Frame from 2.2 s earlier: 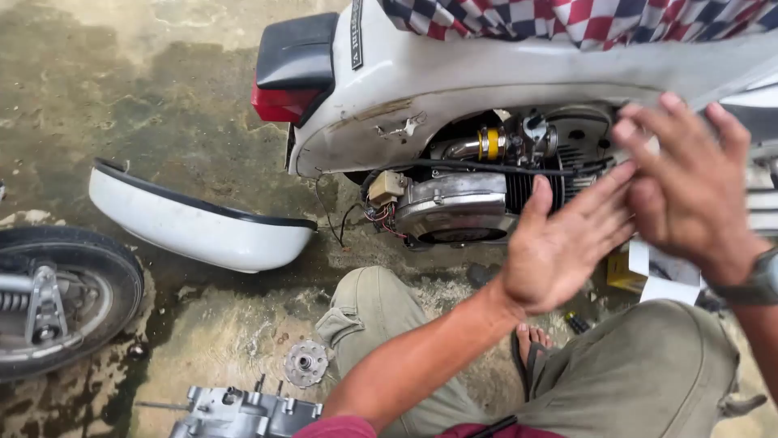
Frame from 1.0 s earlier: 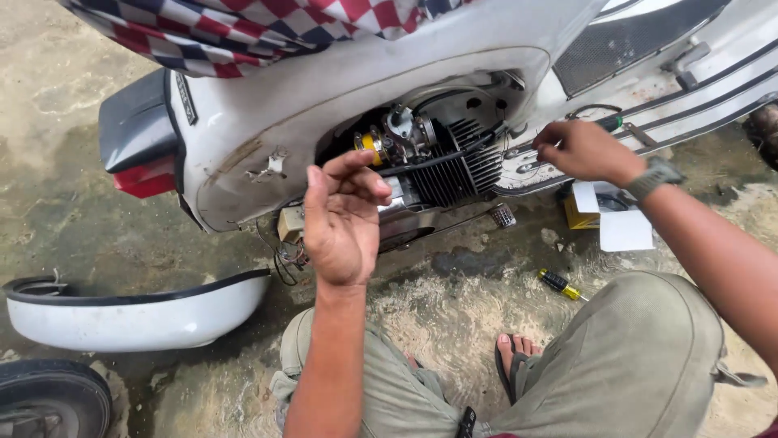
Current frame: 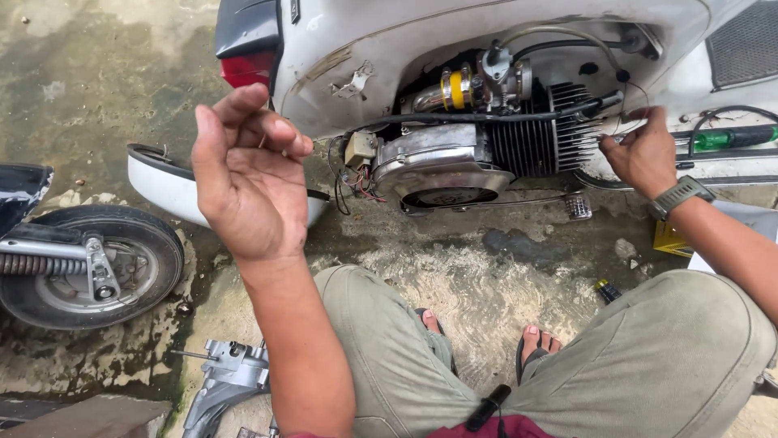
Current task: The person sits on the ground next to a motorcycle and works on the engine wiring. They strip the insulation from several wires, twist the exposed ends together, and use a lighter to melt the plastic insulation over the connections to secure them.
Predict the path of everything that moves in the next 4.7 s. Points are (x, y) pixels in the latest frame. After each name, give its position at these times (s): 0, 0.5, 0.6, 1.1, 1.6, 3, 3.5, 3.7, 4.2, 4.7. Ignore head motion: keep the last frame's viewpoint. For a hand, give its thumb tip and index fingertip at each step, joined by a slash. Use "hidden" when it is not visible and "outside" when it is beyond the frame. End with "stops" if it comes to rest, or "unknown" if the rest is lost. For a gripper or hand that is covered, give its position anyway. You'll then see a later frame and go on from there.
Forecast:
black wire harness with purple and black leads: (339, 195) (343, 193) (339, 191) (314, 194) (427, 138) (510, 72) (500, 106) (498, 106) (503, 70) (527, 66)
left hand: (203, 117)/(256, 89) (354, 212)/(341, 196) (344, 205)/(342, 206) (318, 197)/(328, 184) (404, 122)/(414, 131) (632, 176)/(639, 182) (574, 124)/(592, 119) (569, 119)/(587, 113) (652, 197)/(649, 179) (666, 226)/(663, 193)
right hand: (609, 139)/(634, 121) (611, 156)/(633, 155) (611, 158)/(634, 159) (503, 201)/(505, 192) (447, 208)/(443, 205) (674, 134)/(633, 149) (679, 195)/(652, 189) (682, 195)/(659, 185) (686, 178)/(667, 166) (705, 191)/(687, 172)

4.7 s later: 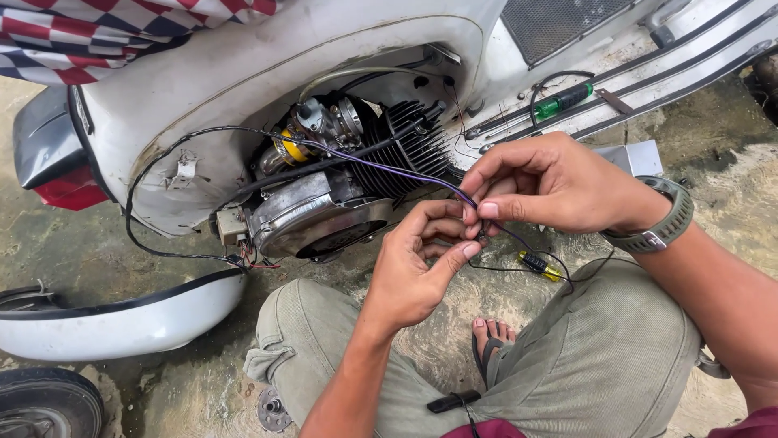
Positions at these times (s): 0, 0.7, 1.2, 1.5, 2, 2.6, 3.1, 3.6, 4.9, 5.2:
black wire harness with purple and black leads: (304, 144) (315, 144) (314, 146) (316, 144) (297, 152) (289, 162) (287, 162) (311, 146) (330, 133) (339, 132)
left hand: (479, 245)/(469, 213) (469, 262)/(459, 226) (467, 251)/(451, 218) (464, 245)/(448, 215) (476, 259)/(458, 233) (469, 263)/(457, 243) (466, 261)/(452, 241) (414, 239)/(389, 218) (387, 218)/(367, 198) (417, 225)/(401, 203)
right hand: (489, 208)/(469, 196) (490, 219)/(469, 186) (483, 208)/(467, 188) (478, 202)/(465, 186) (489, 217)/(471, 198) (491, 265)/(484, 223) (499, 251)/(476, 217) (507, 194)/(490, 183) (530, 215)/(522, 224) (534, 217)/(525, 227)

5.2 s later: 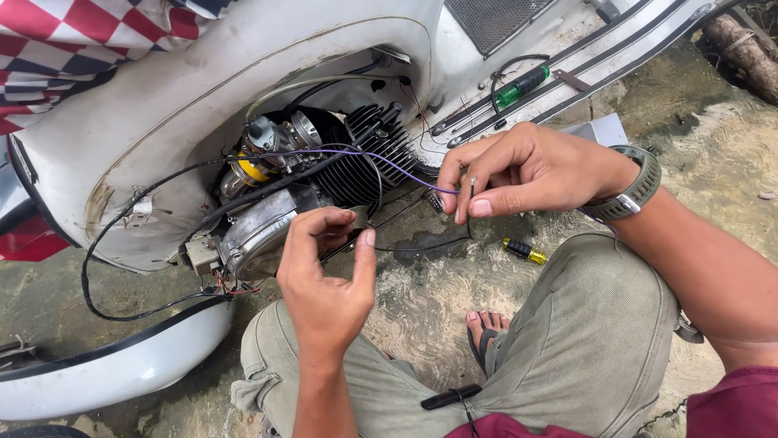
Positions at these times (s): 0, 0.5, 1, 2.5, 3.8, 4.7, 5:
black wire harness with purple and black leads: (267, 155) (267, 159) (247, 179) (293, 185) (260, 187) (281, 184) (293, 193)
left hand: (366, 237)/(345, 218) (447, 256)/(426, 239) (448, 246)/(432, 231) (462, 235)/(465, 229) (455, 247)/(454, 242) (338, 218)/(342, 200) (334, 207)/(333, 184)
right hand: (477, 215)/(471, 225) (471, 222)/(464, 231) (457, 241)/(448, 248) (467, 230)/(454, 232) (469, 271)/(449, 272) (542, 229)/(549, 240) (588, 237)/(595, 244)

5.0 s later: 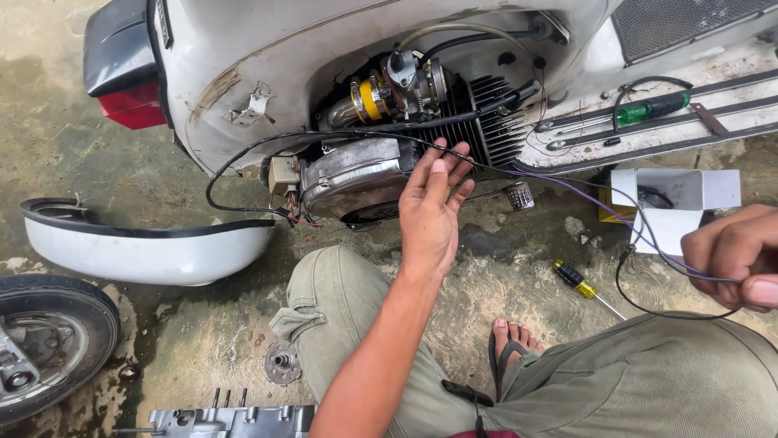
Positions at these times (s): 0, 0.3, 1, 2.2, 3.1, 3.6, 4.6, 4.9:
black wire harness with purple and black leads: (407, 137) (416, 153) (406, 191) (459, 191) (448, 165) (429, 185) stops
left hand: (440, 167)/(443, 143) (453, 173)/(456, 158) (452, 201)/(452, 187) (499, 211)/(498, 197) (493, 208)/(498, 194) (487, 201)/(486, 187) (498, 193)/(494, 188) (497, 193)/(493, 187)
right hand: (740, 291)/(738, 301) (769, 257)/(766, 262) (683, 195)/(681, 206) (573, 230)/(556, 233) (551, 225)/(551, 220) (549, 218)/(547, 202) (540, 202)/(536, 199) (540, 203)/(536, 196)

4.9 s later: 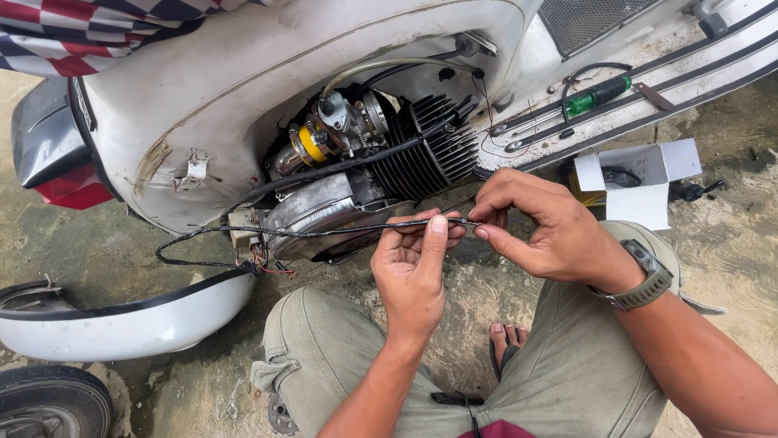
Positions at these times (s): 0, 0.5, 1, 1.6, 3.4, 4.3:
green lighter: hidden hidden hidden hidden (286, 326) (238, 388)
left hand: (440, 222)/(437, 215) (449, 226)/(444, 223) (476, 240)/(451, 223) (458, 229)/(458, 225) (561, 256)/(567, 210) (245, 390)/(238, 389)
right hand: (481, 226)/(475, 221) (484, 223)/(481, 223) (488, 230)/(487, 233) (494, 230)/(493, 231) unknown

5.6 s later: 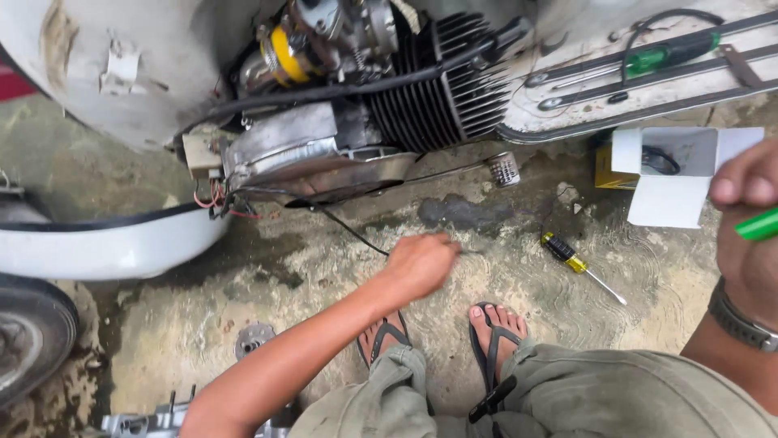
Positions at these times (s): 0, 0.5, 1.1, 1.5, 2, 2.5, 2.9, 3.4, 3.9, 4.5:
black wire harness with purple and black leads: (377, 248) (414, 231) (414, 232) (442, 224) (462, 226) (435, 245) (451, 244) (421, 244) (420, 231) (445, 225)
green lighter: (759, 225) (777, 229) (691, 209) (725, 228) (731, 252) (732, 265) outside (760, 104) (718, 83) (718, 83)
rusty cutter blade: (739, 67) (739, 67) (739, 67) (739, 67) (739, 67) (739, 67) (739, 67) (739, 67) (749, 48) outside
left hand: (440, 255)/(446, 254) (570, 235)/(578, 219) (579, 217)/(584, 208) (604, 216)/(619, 211) (631, 233)/(650, 225) (636, 253)/(661, 230) (633, 231)/(651, 216) (586, 244)/(585, 237) (580, 215)/(580, 209) (611, 203)/(617, 190)
right hand: outside/(757, 189) (696, 218)/(701, 195) (636, 202)/(633, 191) (649, 215)/(654, 200) (647, 234)/(679, 208) (642, 243)/(662, 230) (703, 236)/(701, 228) (733, 113)/(768, 77) (772, 48)/outside (771, 158)/outside

